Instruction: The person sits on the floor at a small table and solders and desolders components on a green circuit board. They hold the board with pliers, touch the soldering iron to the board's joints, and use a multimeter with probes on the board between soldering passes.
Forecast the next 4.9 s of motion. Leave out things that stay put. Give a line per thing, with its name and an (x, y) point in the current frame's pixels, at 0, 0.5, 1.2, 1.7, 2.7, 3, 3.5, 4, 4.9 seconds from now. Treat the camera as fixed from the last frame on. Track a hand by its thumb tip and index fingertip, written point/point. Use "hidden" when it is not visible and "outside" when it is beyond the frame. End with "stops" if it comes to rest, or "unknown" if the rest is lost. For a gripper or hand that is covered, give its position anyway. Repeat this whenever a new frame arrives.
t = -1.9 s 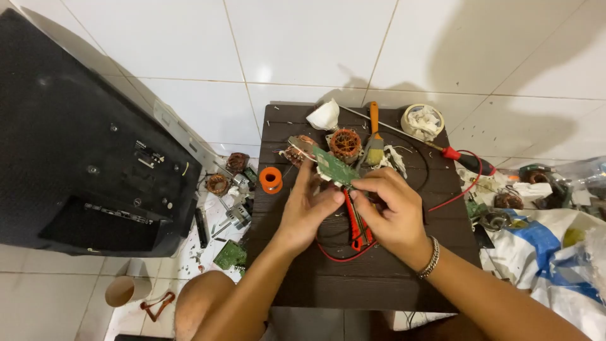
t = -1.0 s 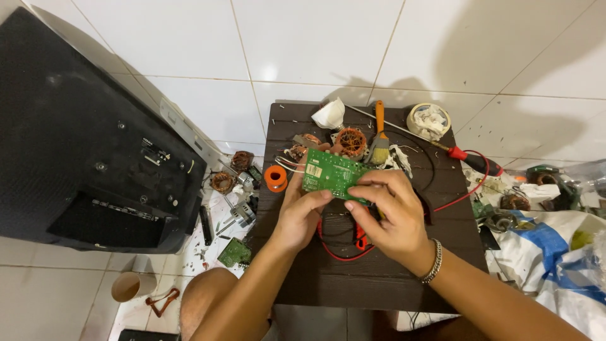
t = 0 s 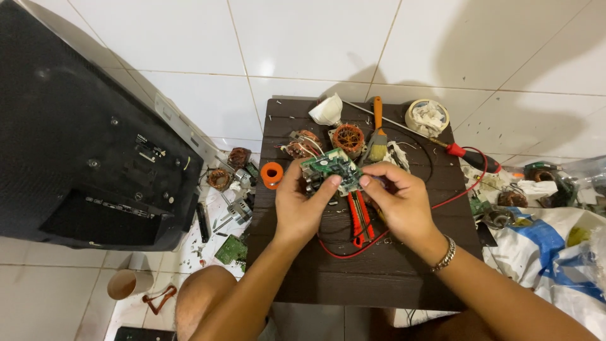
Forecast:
green circuit board: (332, 170) (313, 163) (306, 153) (308, 156) (304, 155) (306, 155) (306, 156) (311, 155) (320, 163)
dark-handled long-nose pliers: hidden hidden (409, 183) (369, 192) (365, 188) (366, 188) (363, 189) (365, 190) (357, 192)
left hand: (339, 179)/(325, 165) (311, 160)/(302, 163) (302, 155)/(292, 165) (304, 158)/(294, 165) (301, 155)/(289, 164) (304, 156)/(289, 166) (303, 155)/(291, 160) (306, 154)/(302, 158) (311, 164)/(293, 166)
right hand: (363, 180)/(361, 175) (390, 154)/(385, 149) (400, 193)/(416, 192) (371, 200)/(375, 214) (366, 200)/(376, 210) (366, 199)/(375, 210) (366, 201)/(378, 212) (363, 203)/(377, 208) (359, 215)/(377, 215)

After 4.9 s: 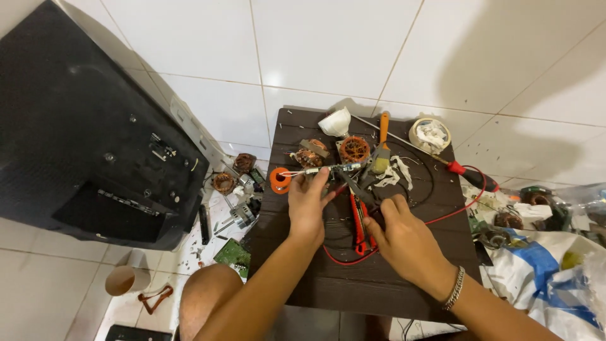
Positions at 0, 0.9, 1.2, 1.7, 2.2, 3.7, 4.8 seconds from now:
green circuit board: (331, 170) (327, 158) (325, 157) (325, 155) (331, 160) (321, 152) (322, 153)
dark-handled long-nose pliers: (365, 200) (359, 216) (360, 215) (361, 210) (364, 200) (356, 206) (358, 209)
left hand: (325, 170)/(305, 172) (317, 176)/(306, 146) (315, 174)/(302, 150) (315, 166)/(305, 156) (320, 168)/(310, 162) (321, 167)/(302, 151) (315, 171)/(301, 152)
right hand: (366, 222)/(383, 222) (372, 215)/(361, 235) (375, 211)/(366, 235) (372, 213)/(360, 232) (365, 212)/(377, 224) (366, 211)/(361, 229) (372, 203)/(373, 230)

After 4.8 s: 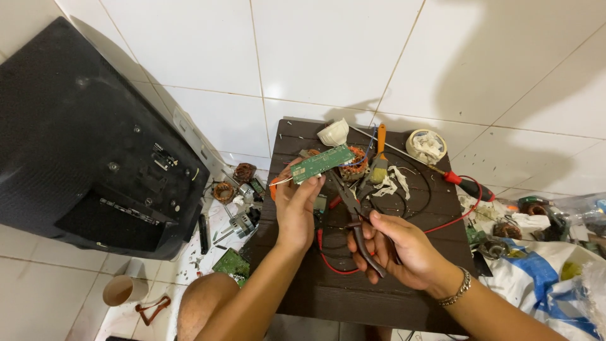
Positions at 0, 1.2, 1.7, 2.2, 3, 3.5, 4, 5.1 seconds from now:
green circuit board: (322, 163) (324, 164) (334, 168) (356, 187) (361, 186) (359, 188) (366, 187) (375, 201)
dark-handled long-nose pliers: (356, 218) (356, 217) (357, 211) (365, 214) (368, 219) (365, 229) (365, 233) (379, 246)
orange and black soldering iron: hidden hidden hidden hidden hidden hidden (465, 288) (545, 318)
left hand: (314, 180)/(301, 162) (313, 181)/(305, 161) (324, 179)/(322, 179) (373, 217)/(371, 234) (376, 225)/(376, 241) (371, 229)/(372, 234) (368, 230)/(368, 236) (383, 242)/(383, 253)
right hand: (370, 212)/(372, 238) (370, 213)/(370, 246) (370, 209)/(370, 236) (376, 219)/(365, 250) (384, 226)/(360, 247) (453, 210)/(437, 242) (485, 292)/(471, 297) outside/(554, 329)

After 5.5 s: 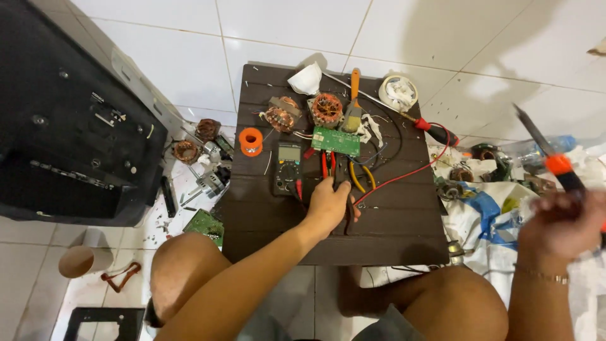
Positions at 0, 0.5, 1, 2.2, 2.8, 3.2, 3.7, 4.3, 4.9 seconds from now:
green circuit board: (336, 141) (334, 139) (337, 138) (337, 140) (333, 143) (334, 144) (334, 147) (343, 147) (348, 132)
dark-handled long-nose pliers: (343, 185) (340, 181) (342, 180) (342, 181) (336, 182) (335, 184) (322, 183) (318, 179) (312, 173)
orange and black soldering iron: (568, 178) (433, 155) (411, 164) (408, 167) (403, 156) (402, 142) (398, 140) (382, 137) (378, 124)
left hand: (347, 181)/(346, 191) (344, 178)/(343, 186) (346, 180)/(351, 189) (346, 182)/(346, 188) (341, 183)/(343, 190) (341, 184)/(342, 191) (333, 189)/(322, 187) (328, 190)/(312, 170) (308, 194)/(296, 178)
right hand: (591, 194)/(573, 203) (440, 158)/(432, 148) (411, 163)/(405, 155) (409, 166)/(404, 157) (406, 152)/(398, 147) (407, 136)/(395, 133) (402, 135)/(391, 132) (373, 156)/(372, 135) (357, 147)/(367, 113)

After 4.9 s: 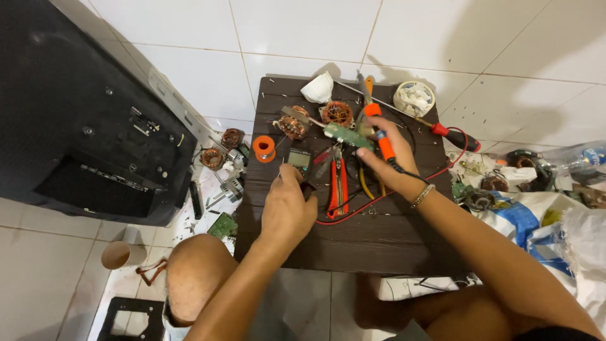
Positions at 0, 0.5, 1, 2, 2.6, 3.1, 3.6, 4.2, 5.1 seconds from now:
green circuit board: (348, 136) (345, 132) (342, 131) (337, 154) (336, 156) (341, 146) (345, 132) stops
dark-handled long-nose pliers: (313, 177) (320, 168) (321, 164) (321, 137) (326, 139) (317, 150) (328, 169) stops
orange and black soldering iron: (379, 128) (381, 126) (377, 131) (351, 149) (353, 154) (363, 143) (374, 131) (373, 133) (371, 137)
left hand: (309, 198)/(298, 182) (320, 191)/(310, 191) (317, 184)/(309, 186) (330, 153)/(311, 153) (326, 155)/(314, 156) (318, 165)/(306, 165) (322, 189)/(315, 189) stops
right hand: (357, 151)/(367, 117) (362, 141)/(374, 114) (362, 138)/(370, 115) (345, 157)/(340, 144) (343, 159)/(337, 149) (354, 151)/(348, 136) (366, 140)/(362, 127) (363, 144)/(360, 129) (365, 147)/(360, 134)

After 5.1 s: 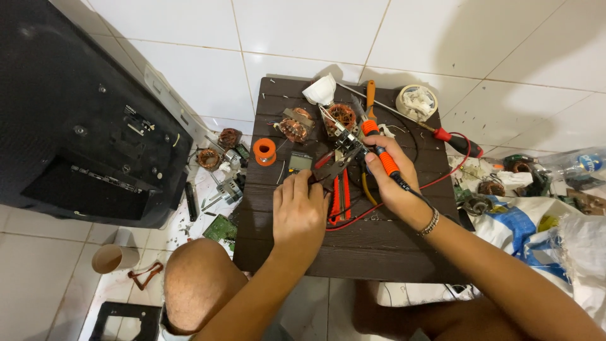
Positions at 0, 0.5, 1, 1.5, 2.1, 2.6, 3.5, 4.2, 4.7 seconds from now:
green circuit board: (349, 139) (355, 149) (354, 151) stops
orange and black soldering iron: (377, 143) (377, 154) (377, 156) (425, 158) (423, 161) (422, 161) (422, 161) (420, 160) (421, 147)
left hand: (326, 191)/(315, 193) (335, 195)/(313, 181) (327, 195)/(317, 173) stops
right hand: (370, 154)/(365, 140) (359, 162)/(363, 145) (360, 167)/(361, 148) (434, 150)/(422, 148) (434, 153)/(416, 149) (431, 154)/(414, 150) (432, 154)/(415, 150) (428, 149)/(414, 149) (427, 136)/(415, 148)

